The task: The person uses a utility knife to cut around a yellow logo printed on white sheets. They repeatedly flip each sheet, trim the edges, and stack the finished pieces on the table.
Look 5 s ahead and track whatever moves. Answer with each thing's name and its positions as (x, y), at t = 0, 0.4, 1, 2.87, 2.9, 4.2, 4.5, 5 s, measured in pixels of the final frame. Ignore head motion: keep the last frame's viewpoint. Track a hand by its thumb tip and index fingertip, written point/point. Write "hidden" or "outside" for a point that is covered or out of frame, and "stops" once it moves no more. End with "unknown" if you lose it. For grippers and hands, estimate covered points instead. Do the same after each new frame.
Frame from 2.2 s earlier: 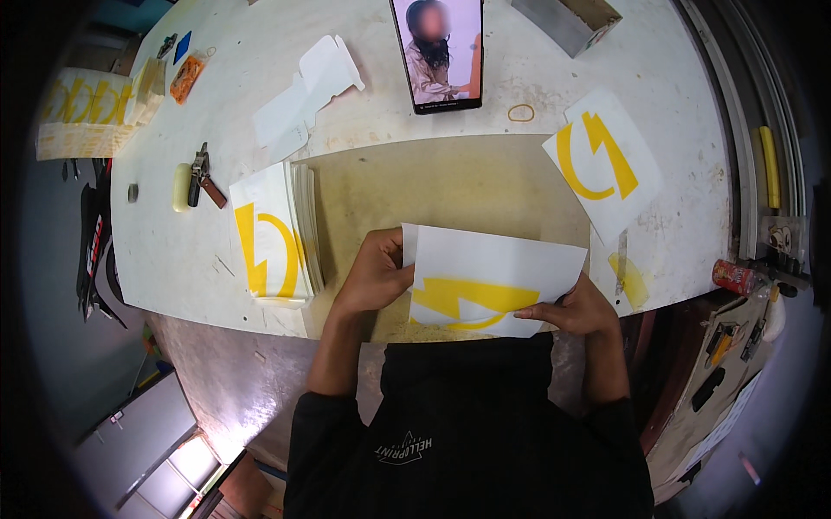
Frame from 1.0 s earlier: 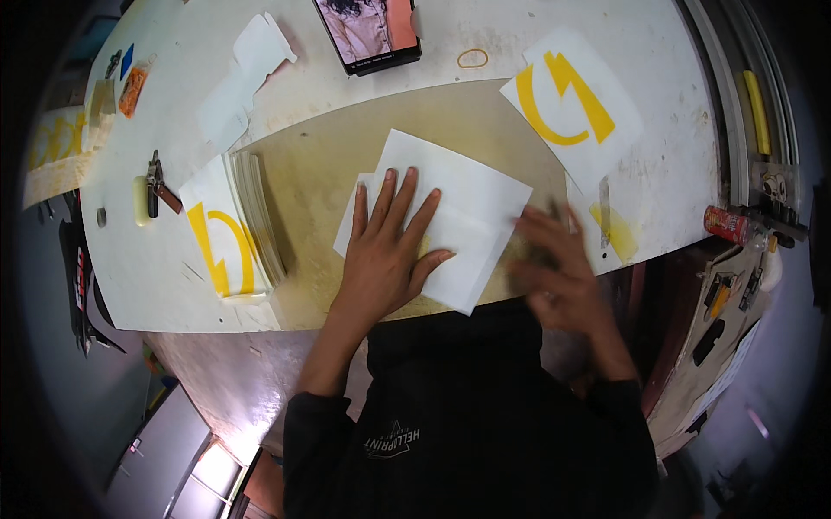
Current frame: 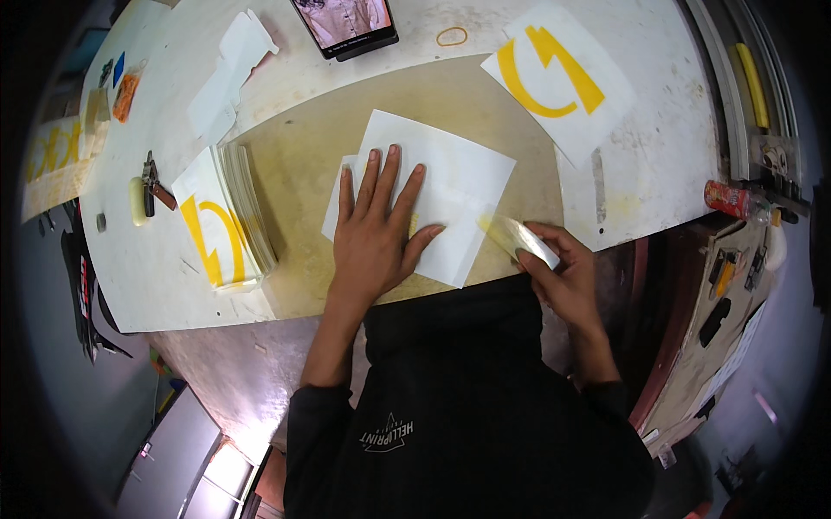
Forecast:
white sheet with yellow logo: (424, 199) (424, 199) (419, 198) (420, 189) (420, 189) (409, 188) (408, 187) (405, 222)
translucent yellow plastic squeegee: (518, 241) (539, 236) (521, 204) (505, 208) (504, 208) (469, 227) (449, 256) (576, 196)
right hand: (523, 253)/(528, 226) (539, 242)/(544, 218) (527, 225)/(536, 191) (478, 255)/(504, 194) (477, 263)/(499, 201) (464, 283)/(476, 223) (473, 302)/(470, 266) (578, 241)/(592, 223)

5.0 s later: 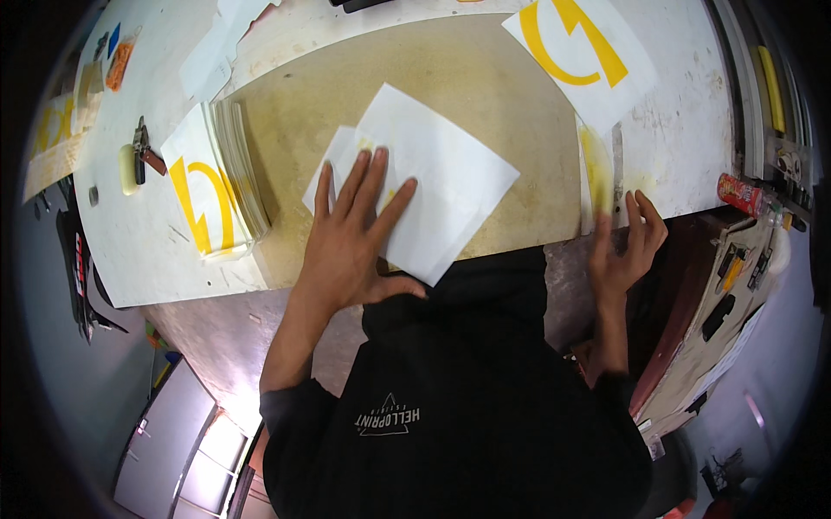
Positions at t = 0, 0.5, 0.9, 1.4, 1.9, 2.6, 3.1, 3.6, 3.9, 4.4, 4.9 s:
white sheet with yellow logo: (412, 186) (449, 236) (451, 204) (458, 201) (445, 180) (441, 134) (443, 153) (438, 158) (440, 156) (443, 155) (446, 153)
left hand: (423, 272)/(412, 178) (294, 326)/(287, 196) (358, 203)/(387, 200) (341, 189)/(344, 177) (298, 168)/(388, 141) (435, 213)/(442, 188) (430, 219)/(441, 191) (407, 255)/(392, 206) (405, 252)/(398, 207) (409, 251)/(395, 200) (395, 257)/(372, 206)
right hand: (593, 220)/(609, 202) (535, 235)/(543, 205) (537, 196)/(537, 202) (533, 178)/(505, 175) (558, 201)/(515, 145) (507, 167)/(519, 142) (488, 217)/(482, 198) (463, 241)/(466, 211) (504, 239)/(515, 212) (432, 250)/(438, 202) (431, 250)/(423, 206)

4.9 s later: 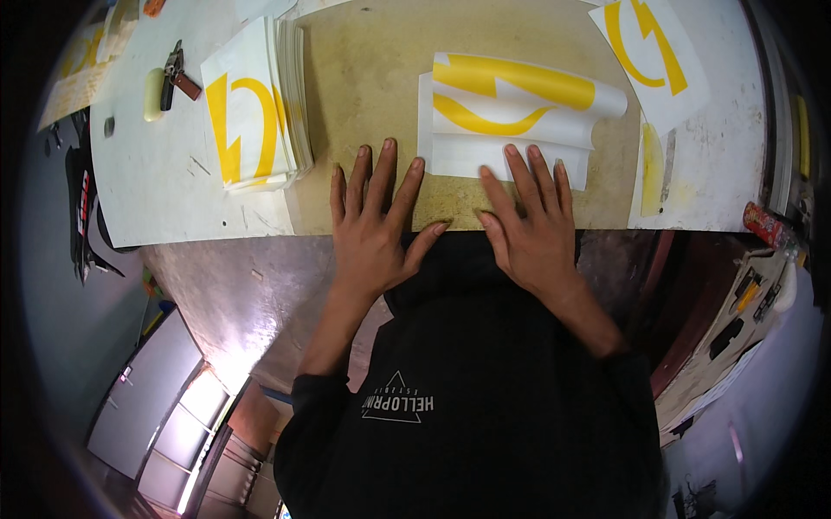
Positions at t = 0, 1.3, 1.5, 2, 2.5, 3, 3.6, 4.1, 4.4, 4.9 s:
white sheet with yellow logo: (512, 122) (518, 106) (518, 103) (512, 107) (521, 108) (507, 125) stops
left hand: (440, 220)/(428, 162) (471, 210)/(470, 175) (465, 189)/(465, 167) (459, 189)/(452, 50) (470, 175)/(470, 58) (469, 182)/(479, 151) (470, 195)/(477, 163) (447, 204)/(459, 166) (434, 205)/(443, 168) (516, 216)/(506, 163)
right hand: (478, 219)/(480, 171) (475, 123)/(474, 65) (478, 114)/(483, 54) (471, 117)/(485, 45) (555, 132)/(573, 70) (544, 192)/(541, 157) (535, 203)/(540, 161) (476, 210)/(477, 163) (550, 202)/(556, 163) (526, 147)/(527, 104)

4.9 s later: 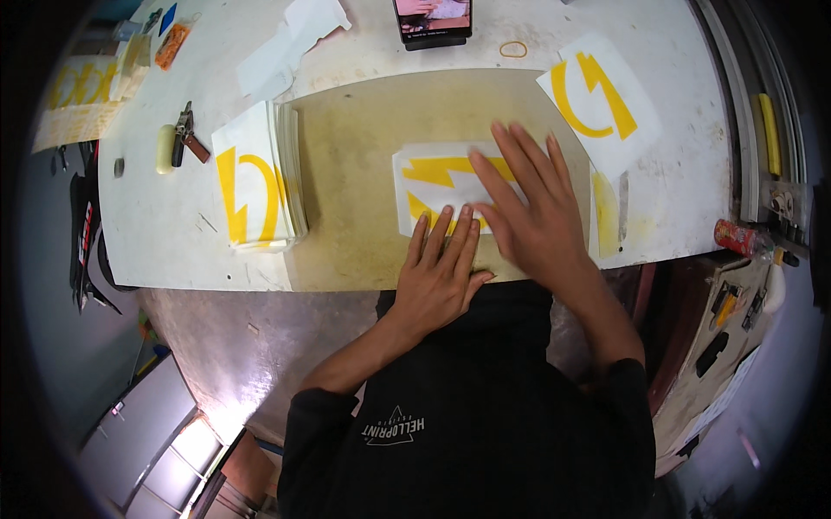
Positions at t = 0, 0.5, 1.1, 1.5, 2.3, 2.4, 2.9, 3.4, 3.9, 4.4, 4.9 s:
white sheet with yellow logo: (473, 189) (472, 189) (473, 188) (475, 186) (487, 192) (485, 190) (486, 192) (477, 211) (476, 208) (300, 142) (250, 170)
translucent yellow plastic squeegee: (605, 214) (605, 214) (605, 199) (482, 210) (533, 151) (495, 155) (466, 291) (485, 280) (594, 233) (608, 240) (608, 240)
left hand: (485, 270)/(473, 225) (467, 222)/(452, 168) (464, 218)/(441, 159) (469, 217)/(441, 156) (490, 234)/(452, 174) (474, 184)/(465, 137) (464, 198)/(483, 151) (471, 255)/(477, 207) (474, 274)/(484, 223) (254, 233)/(245, 221) (297, 251)/(284, 225)
right hand: (484, 211)/(482, 174) (472, 163)/(474, 139) (591, 209)/(615, 194) (502, 242)/(511, 219) (544, 183)/(541, 152) (524, 184)/(515, 154) (503, 301)/(492, 286) (515, 296)/(500, 278) (601, 252)/(610, 226) (592, 160)/(606, 137) (587, 168)/(595, 155)

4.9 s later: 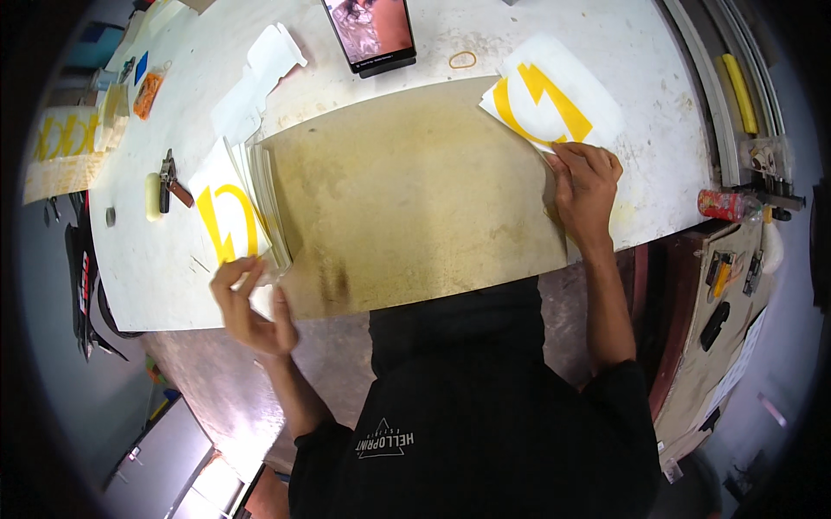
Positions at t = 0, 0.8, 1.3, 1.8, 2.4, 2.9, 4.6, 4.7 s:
white sheet with yellow logo: (551, 100) (427, 219) (445, 214) (443, 232) (432, 184) (430, 191) (423, 186) (424, 186)
left hand: (281, 283)/(266, 260) (348, 220)/(373, 214) (360, 217)/(355, 212) (368, 202)/(399, 196) (415, 257)/(389, 236) (421, 257)/(432, 230) (400, 249)/(387, 236) (400, 250)/(387, 236)
right hand: (552, 163)/(558, 149) (508, 216)/(512, 204) (513, 210)/(499, 196) (505, 211)/(487, 196) (488, 208)/(490, 193) (469, 251)/(466, 236) (388, 211)/(367, 177) (388, 207)/(367, 173)

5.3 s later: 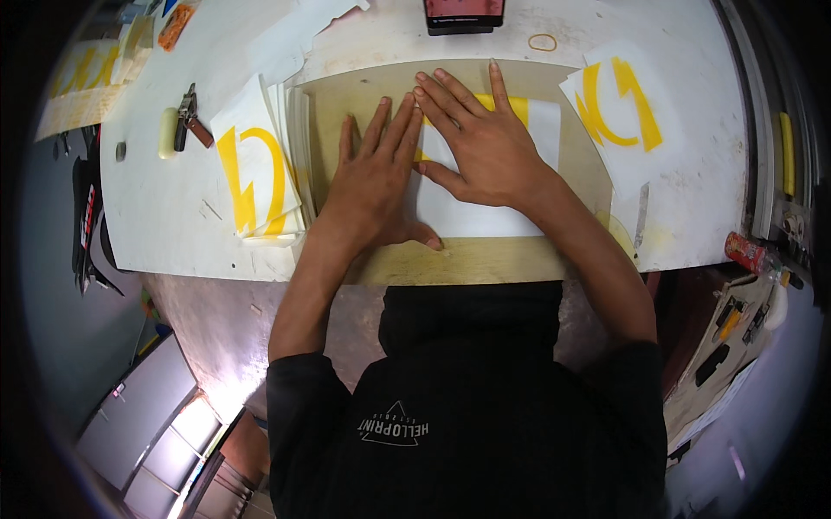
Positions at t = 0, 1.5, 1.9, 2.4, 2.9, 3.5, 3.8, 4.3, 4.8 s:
white sheet with yellow logo: (483, 167) (475, 181) stops
translucent yellow plastic squeegee: (622, 237) (622, 237) (622, 237) (622, 237) (622, 237) (622, 237) (622, 237) (622, 237) (611, 221)
left hand: (426, 244)/(416, 110) (450, 251)/(451, 221) (449, 250)/(451, 221) (429, 252)/(433, 223) (423, 253)/(428, 227) (494, 268)/(486, 219) (479, 241)/(476, 201) (469, 216)/(441, 153) (473, 214)/(435, 149)
right hand: (420, 160)/(421, 91) (512, 252)/(513, 222) (515, 249)/(515, 222) (519, 245)/(518, 220) (539, 241)/(537, 220) (495, 192)/(488, 160) (492, 150)/(482, 130) (524, 186)/(534, 146) (604, 245)/(621, 227)

